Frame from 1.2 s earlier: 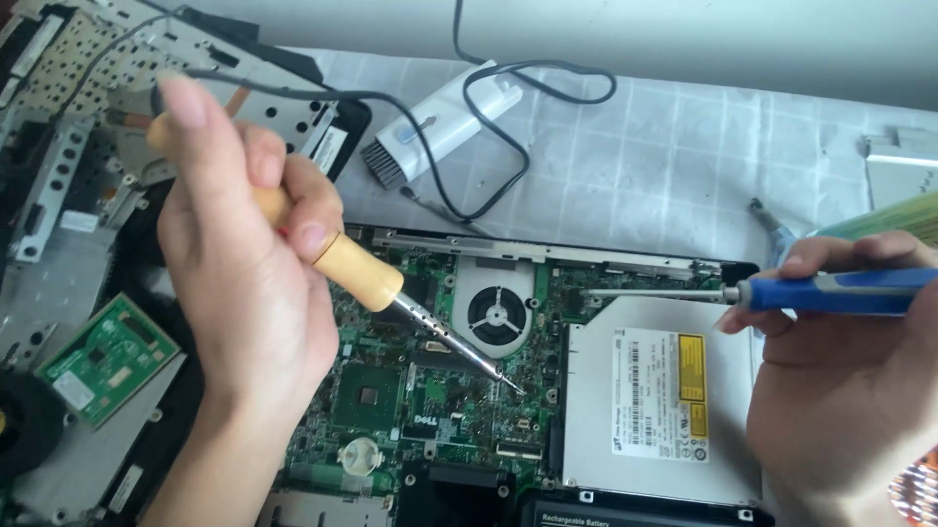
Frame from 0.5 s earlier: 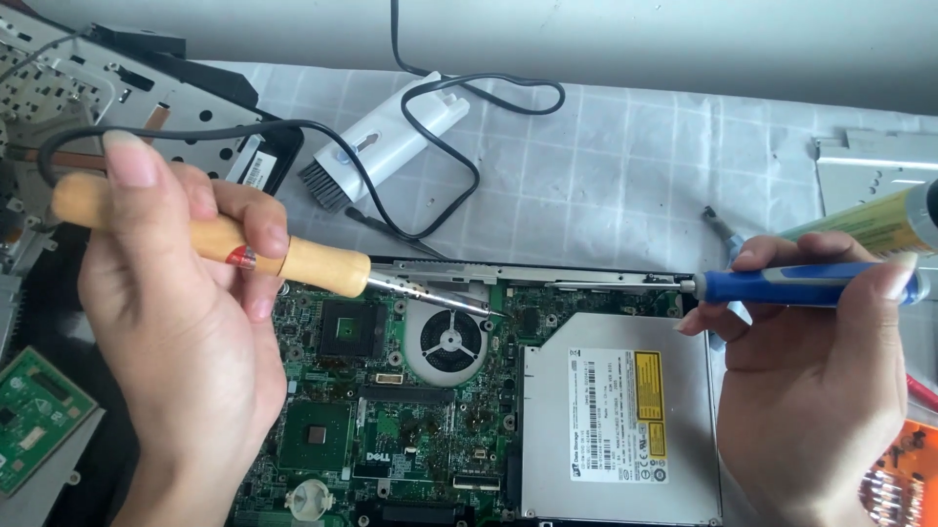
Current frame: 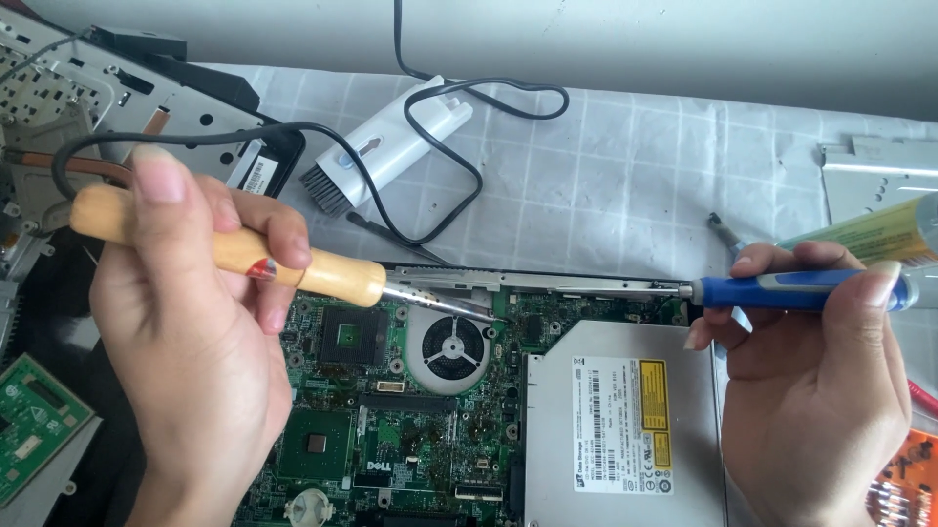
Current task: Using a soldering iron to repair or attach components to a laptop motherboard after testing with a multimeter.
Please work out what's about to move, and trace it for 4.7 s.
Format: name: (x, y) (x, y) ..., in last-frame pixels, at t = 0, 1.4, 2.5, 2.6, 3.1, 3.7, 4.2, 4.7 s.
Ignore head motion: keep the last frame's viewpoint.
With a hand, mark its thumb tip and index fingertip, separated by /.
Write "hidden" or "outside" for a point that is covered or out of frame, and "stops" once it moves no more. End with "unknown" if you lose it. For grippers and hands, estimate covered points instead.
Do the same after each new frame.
blue-handled screwdriver: (733, 293) (697, 307) (680, 310) (680, 310) (689, 305) (695, 303) (695, 303) (687, 306)
left hand: (155, 173)/(226, 238) (152, 162)/(224, 238) (151, 162)/(220, 236) (155, 157)/(216, 231) (153, 161)/(219, 232) (174, 165)/(238, 238) stops
right hand: (882, 277)/(792, 259) (813, 295)/(754, 274) (782, 296)/(730, 275) (779, 301)/(731, 275) (805, 294)/(740, 272) (809, 294)/(741, 270) (813, 292)/(740, 273) (797, 290)/(736, 269)

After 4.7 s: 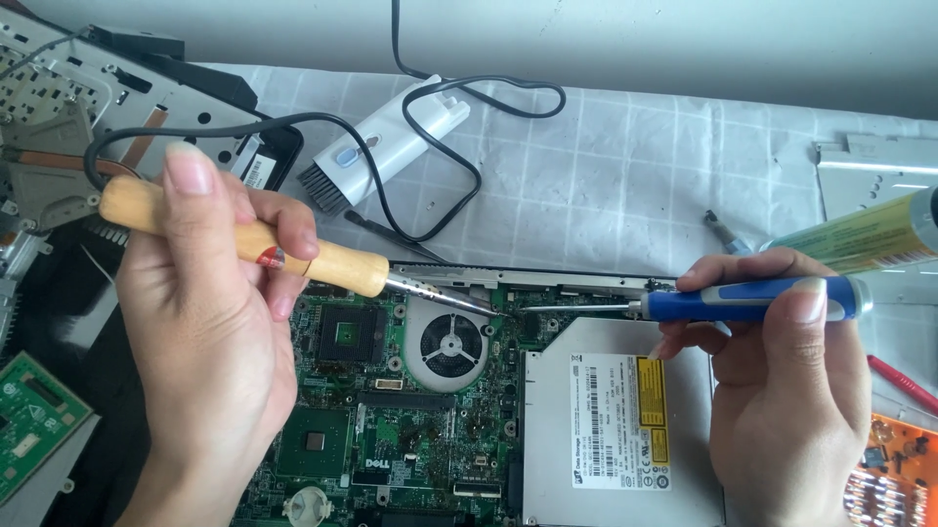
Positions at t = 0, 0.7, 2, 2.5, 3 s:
wooden-handled soldering iron: (311, 259) (312, 258) (318, 255) (294, 254) (273, 285)
blue-handled screwdriver: (692, 305) (684, 326) (721, 302) (818, 290) (784, 297)
left hand: (185, 163)/(244, 229) (180, 164)/(243, 228) (202, 156)/(254, 227) (133, 161)/(212, 219) (105, 154)/(184, 211)
right hand: (802, 288)/(740, 268) (785, 337)/(728, 299) (843, 291)/(771, 272) outside/(912, 253) outside/(856, 254)

